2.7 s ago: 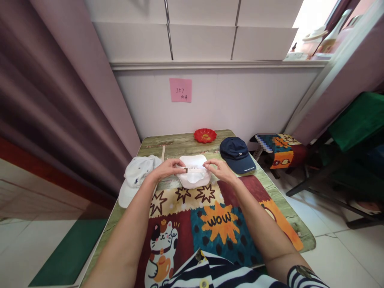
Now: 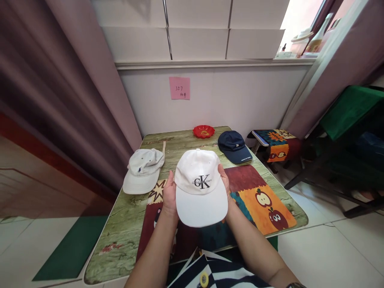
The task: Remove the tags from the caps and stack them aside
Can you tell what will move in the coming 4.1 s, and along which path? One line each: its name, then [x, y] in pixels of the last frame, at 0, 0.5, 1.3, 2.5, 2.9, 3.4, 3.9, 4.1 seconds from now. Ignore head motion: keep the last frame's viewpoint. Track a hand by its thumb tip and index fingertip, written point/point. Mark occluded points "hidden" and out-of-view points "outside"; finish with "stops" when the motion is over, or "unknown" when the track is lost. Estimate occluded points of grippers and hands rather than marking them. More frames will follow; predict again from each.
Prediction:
white CK logo cap: [200, 186] [189, 180] [223, 114] [236, 143] stops
left hand: [175, 171]/[190, 165] [166, 172]/[182, 164] [176, 183]/[189, 180] [183, 182]/[191, 180] [185, 185]/[191, 184] [137, 163]/[132, 160] [137, 159]/[137, 159] [138, 153]/[138, 154]
right hand: [219, 163]/[199, 162] [217, 173]/[202, 172] [236, 132]/[237, 129] [247, 156]/[247, 158] [248, 161]/[247, 163] [222, 168]/[222, 172] stops

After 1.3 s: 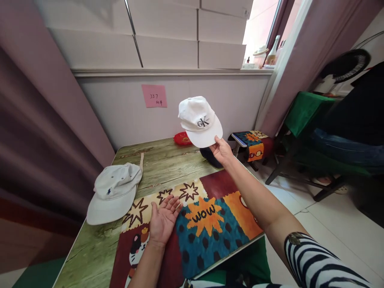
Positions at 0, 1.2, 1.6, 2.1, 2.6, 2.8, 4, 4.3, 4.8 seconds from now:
white CK logo cap: [200, 122] [217, 149] stops
white Polo logo cap: [114, 191] [114, 191] [114, 191] [119, 191] [119, 190] [117, 188] [185, 203] [179, 197] [179, 174]
left hand: [156, 202]/[171, 196] [164, 199]/[173, 195] [166, 202]/[173, 200] [106, 184]/[99, 182] [105, 181]/[105, 181] [105, 174]/[105, 175] [145, 189]/[161, 179] [150, 174]/[163, 175] [161, 180]/[161, 179]
right hand: [215, 139]/[215, 135] [229, 160]/[229, 162] [230, 165]/[230, 167] [206, 175]/[206, 179] [205, 177]/[205, 182] [205, 177]/[205, 182] [204, 165]/[183, 170] [198, 160]/[191, 163] [198, 170]/[197, 170]

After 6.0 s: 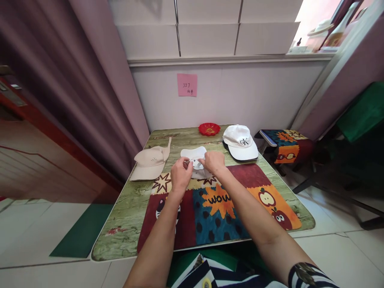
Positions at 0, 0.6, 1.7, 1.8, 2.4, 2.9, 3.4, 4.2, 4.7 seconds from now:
right hand: [198, 159]/[204, 160] [207, 150]/[204, 153] [201, 160]/[201, 163] [201, 160]/[202, 164] [202, 162]/[201, 167] [201, 165]/[201, 167] [202, 166]/[201, 167] [201, 164]/[199, 165] [199, 165]/[197, 165]

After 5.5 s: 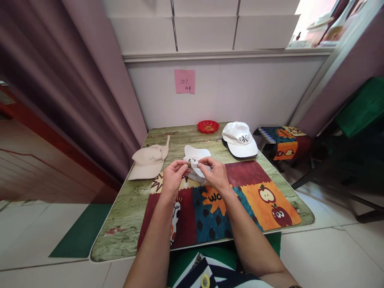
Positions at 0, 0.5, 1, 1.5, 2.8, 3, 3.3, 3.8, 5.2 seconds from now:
left hand: [191, 164]/[187, 164] [195, 166]/[192, 166] [188, 165]/[185, 165] [191, 166]/[188, 166] [191, 167]/[194, 162] [191, 170]/[193, 168] [193, 169]/[192, 170] [191, 168]/[190, 169] [174, 149]/[176, 143]
right hand: [199, 165]/[198, 164] [198, 165]/[196, 167] [203, 166]/[202, 166] [203, 167]/[202, 169] [208, 167]/[208, 168] [205, 170]/[204, 170] [203, 169]/[200, 170] [209, 163]/[207, 163] [219, 146]/[215, 147]

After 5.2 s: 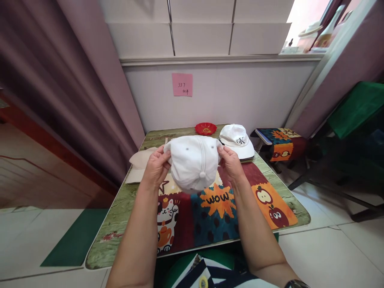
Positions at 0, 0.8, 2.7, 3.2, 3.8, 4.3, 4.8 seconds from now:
white Polo logo cap: [194, 163] [202, 179] [235, 134] [236, 139] stops
beige cap: [140, 164] [140, 164] [140, 164] [140, 164] [140, 164] [140, 164] [158, 151]
left hand: [172, 152]/[174, 146] [173, 170]/[186, 162] [170, 165]/[179, 160] [172, 165]/[180, 160] [174, 166]/[181, 162] [154, 161]/[149, 160] unknown
right hand: [217, 149]/[212, 150] [228, 165]/[210, 161] [249, 139]/[246, 135] [248, 149]/[247, 149] [236, 148]/[238, 156] [198, 157]/[198, 163] [199, 156]/[199, 163]

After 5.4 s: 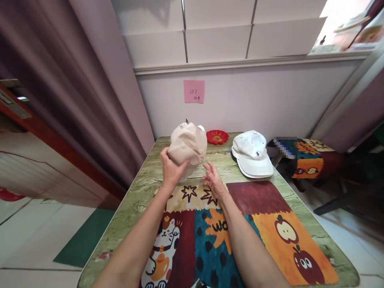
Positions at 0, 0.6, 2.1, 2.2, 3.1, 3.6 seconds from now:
beige cap: [188, 147] [196, 183] [192, 199] [191, 198] [200, 192] [194, 193]
left hand: [187, 162]/[170, 149] [185, 189]/[180, 180] [191, 188]/[188, 184] [188, 185]/[185, 182] [196, 184]/[201, 176] [195, 188]/[194, 181]
right hand: [206, 172]/[207, 163] [211, 175]/[211, 175] [195, 190]/[197, 191] [197, 187]/[199, 190] unknown

